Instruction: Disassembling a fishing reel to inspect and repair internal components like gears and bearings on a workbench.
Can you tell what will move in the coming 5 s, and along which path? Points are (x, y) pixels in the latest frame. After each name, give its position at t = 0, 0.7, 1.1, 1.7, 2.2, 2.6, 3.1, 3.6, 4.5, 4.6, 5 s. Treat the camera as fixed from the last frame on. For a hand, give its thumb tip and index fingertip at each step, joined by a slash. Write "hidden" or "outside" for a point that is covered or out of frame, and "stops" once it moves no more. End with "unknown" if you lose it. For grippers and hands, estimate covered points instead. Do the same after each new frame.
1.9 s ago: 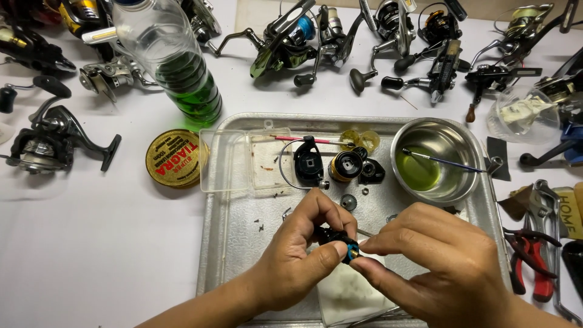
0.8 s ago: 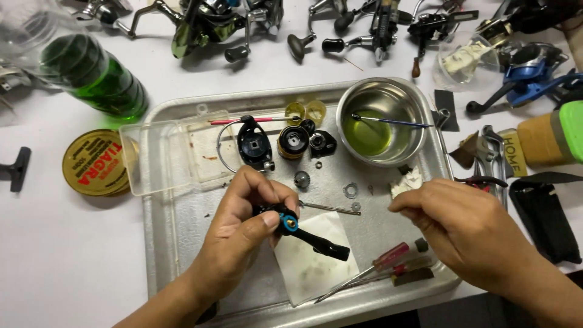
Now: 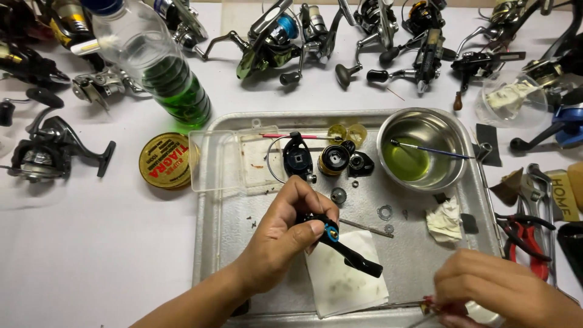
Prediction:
blue plastic ring clip: (332, 233) (332, 244) (334, 244) (334, 239) (340, 237) (340, 235) (339, 235) (341, 238) (345, 240) (345, 239) (350, 236)
screwdriver with translucent pink handle: (437, 313) (478, 200) (428, 198) (442, 243) (452, 238) (480, 226) (402, 232) (399, 233) (428, 247) (431, 243) (437, 236)
left hand: (320, 224)/(313, 213) (319, 232)/(316, 220) (321, 233)/(317, 221) (323, 231)/(320, 219) (323, 234)/(322, 222) (322, 233)/(321, 223) (324, 233)/(320, 223) (325, 237)/(323, 224) (328, 233)/(331, 227) (327, 231)/(331, 227) (334, 232)/(341, 231)
right hand: (436, 318)/(437, 307) (538, 194)/(517, 171) (468, 176)/(455, 167) (493, 262)/(469, 228) (512, 239)/(497, 220) (551, 213)/(513, 205) (353, 239)/(350, 230) (348, 241)/(344, 235) (375, 252)/(362, 242) (380, 259)/(360, 237) (376, 256)/(366, 236)

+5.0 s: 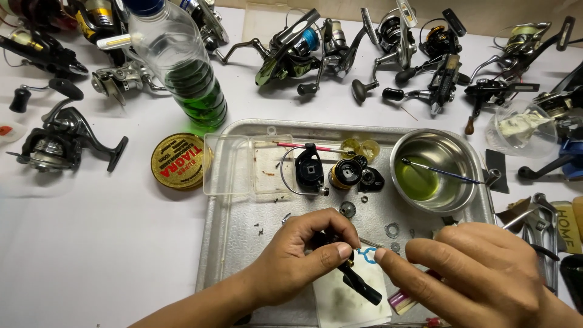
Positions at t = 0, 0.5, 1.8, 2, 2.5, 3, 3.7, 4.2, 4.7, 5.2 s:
blue plastic ring clip: (370, 255) (373, 255) (360, 249) (359, 249) (358, 248) (355, 250) (354, 253) stops
screwdriver with translucent pink handle: (458, 261) (463, 268) (458, 270) (457, 268) (469, 261) (466, 265) (468, 271) (468, 269) (465, 267) (465, 264)
left hand: (350, 248)/(356, 248) (353, 253)/(352, 255) (340, 237)/(344, 235) (340, 239)/(343, 235) (340, 242)/(344, 236) (341, 243)/(344, 235) (340, 245)/(345, 236) (341, 247)/(344, 237) (342, 243)/(347, 237) (347, 244)/(353, 248)
right hand: (397, 278)/(386, 256) (386, 283)/(389, 262) (371, 251)/(372, 254) (370, 262)/(371, 253) (364, 270)/(386, 260) (362, 267)/(395, 260) (368, 267)/(382, 258) (372, 265)/(383, 261) (364, 270)/(391, 262) (358, 277)/(402, 273)

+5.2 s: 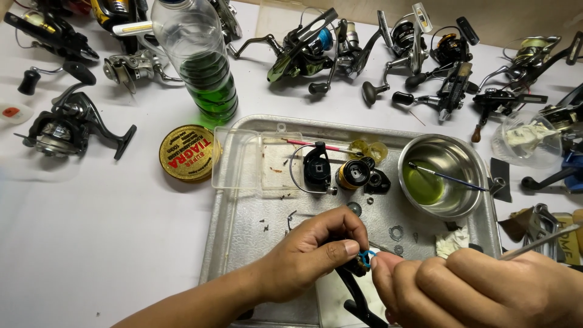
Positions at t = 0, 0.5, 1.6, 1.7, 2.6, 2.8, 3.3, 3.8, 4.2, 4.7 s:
blue plastic ring clip: (367, 258) (374, 256) (379, 250) stops
screwdriver with translucent pink handle: (480, 271) (481, 265) (490, 245) (491, 247) (488, 251) (488, 250) (489, 252) (488, 252) (488, 253) (486, 257)
right hand: (370, 279)/(414, 277) (385, 287)/(402, 259) (395, 268)/(401, 245) (392, 280)/(404, 249) (390, 288)/(400, 249) (389, 289)/(399, 248) (389, 285)/(404, 250) (389, 285)/(402, 250) (388, 288)/(402, 250) (391, 293)/(408, 255)

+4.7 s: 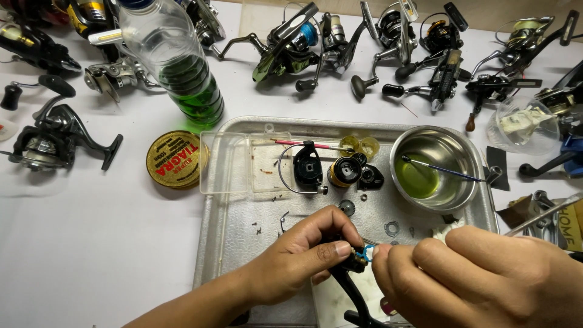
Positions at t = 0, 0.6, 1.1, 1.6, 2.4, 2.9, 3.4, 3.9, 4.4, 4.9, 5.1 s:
black fishing reel body: (343, 269) (344, 272) (344, 273) (343, 273) (338, 272) (334, 274) (336, 275) (335, 273) (340, 262) (346, 258) (344, 257)
screwdriver with translucent pink handle: (474, 254) (474, 254) (471, 251) (463, 248) (471, 232) (470, 260) (467, 260) (445, 256) (456, 260) (443, 254) (438, 259)
right hand: (378, 295)/(395, 254) (381, 284)/(401, 255) (378, 280)/(403, 260) (371, 279)/(403, 259) (394, 248)/(397, 242) (384, 289)/(385, 249) (381, 291)/(383, 245) (379, 260)/(376, 250) (399, 257)/(387, 253) (387, 259)/(382, 254) (385, 261)/(378, 255)

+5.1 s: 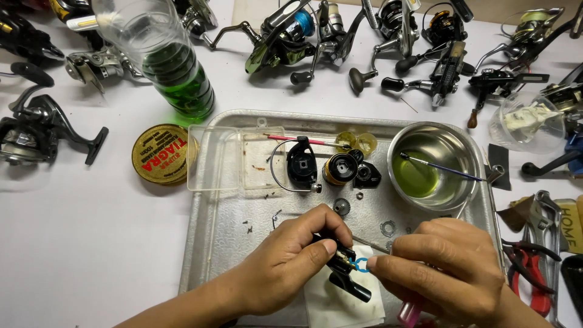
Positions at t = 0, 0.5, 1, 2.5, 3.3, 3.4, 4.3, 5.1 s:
black fishing reel body: (335, 259) (340, 259) (344, 256) (342, 266) (343, 270) (343, 269) (340, 264) (341, 277)
blue plastic ring clip: (361, 265) (383, 261) (387, 259) (379, 271) (377, 275) (377, 274) (376, 266) (371, 277)
screwdriver with translucent pink handle: (434, 263) (455, 261) (459, 261) (455, 273) (454, 272) (454, 271) (443, 268) (434, 268)
left hand: (333, 241)/(345, 245) (338, 275)/(352, 242) (326, 235)/(335, 237) (336, 260)/(341, 245) (338, 263)/(341, 250) (337, 263)/(343, 252) (334, 259)/(343, 244) (338, 268)/(348, 257)
right hand: (378, 264)/(370, 258) (389, 260)/(397, 256) (394, 254)/(401, 254) (386, 266)/(389, 266) (388, 272)/(385, 268) (388, 273)/(386, 267) (383, 266)/(387, 257) (379, 278)/(379, 270)

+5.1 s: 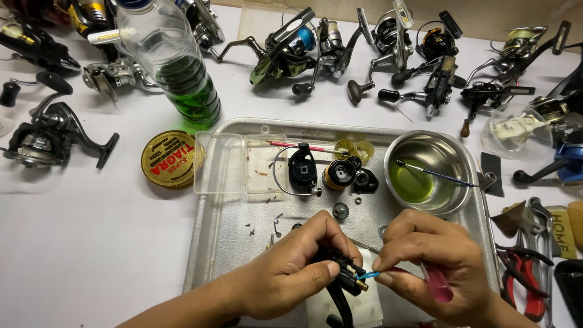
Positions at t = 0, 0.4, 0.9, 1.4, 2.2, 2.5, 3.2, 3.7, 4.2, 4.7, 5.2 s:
black fishing reel body: (340, 274) (340, 274) (340, 276) (342, 279) (324, 278) (326, 282) (326, 268) (327, 241) (330, 248) stops
blue plastic ring clip: (369, 275) (370, 273) (371, 275) (373, 276) (365, 272) (360, 270) (356, 249) (360, 222) (357, 236) (363, 235) (361, 239)
screwdriver with translucent pink handle: (428, 265) (429, 263) (430, 263) (435, 272) (438, 283) (429, 283) (421, 254) (425, 235) (424, 246) stops
left hand: (337, 265)/(347, 256) (338, 265)/(346, 255) (337, 266)/(344, 258) (337, 267)/(345, 257) (331, 253)/(343, 255) (338, 266)/(341, 260) (339, 263)/(339, 250) (345, 243)/(349, 222) (345, 251)/(353, 228) (343, 250)/(353, 232) (343, 252)/(351, 232)
right hand: (376, 276)/(376, 268) (379, 273)/(379, 265) (380, 274)/(380, 269) (384, 277)/(381, 267) (375, 269)/(373, 262) (374, 266)/(369, 261) (367, 245)/(368, 241) (369, 225)/(371, 221) (363, 239)/(367, 231) (371, 235)/(376, 234) (369, 240)/(374, 235)

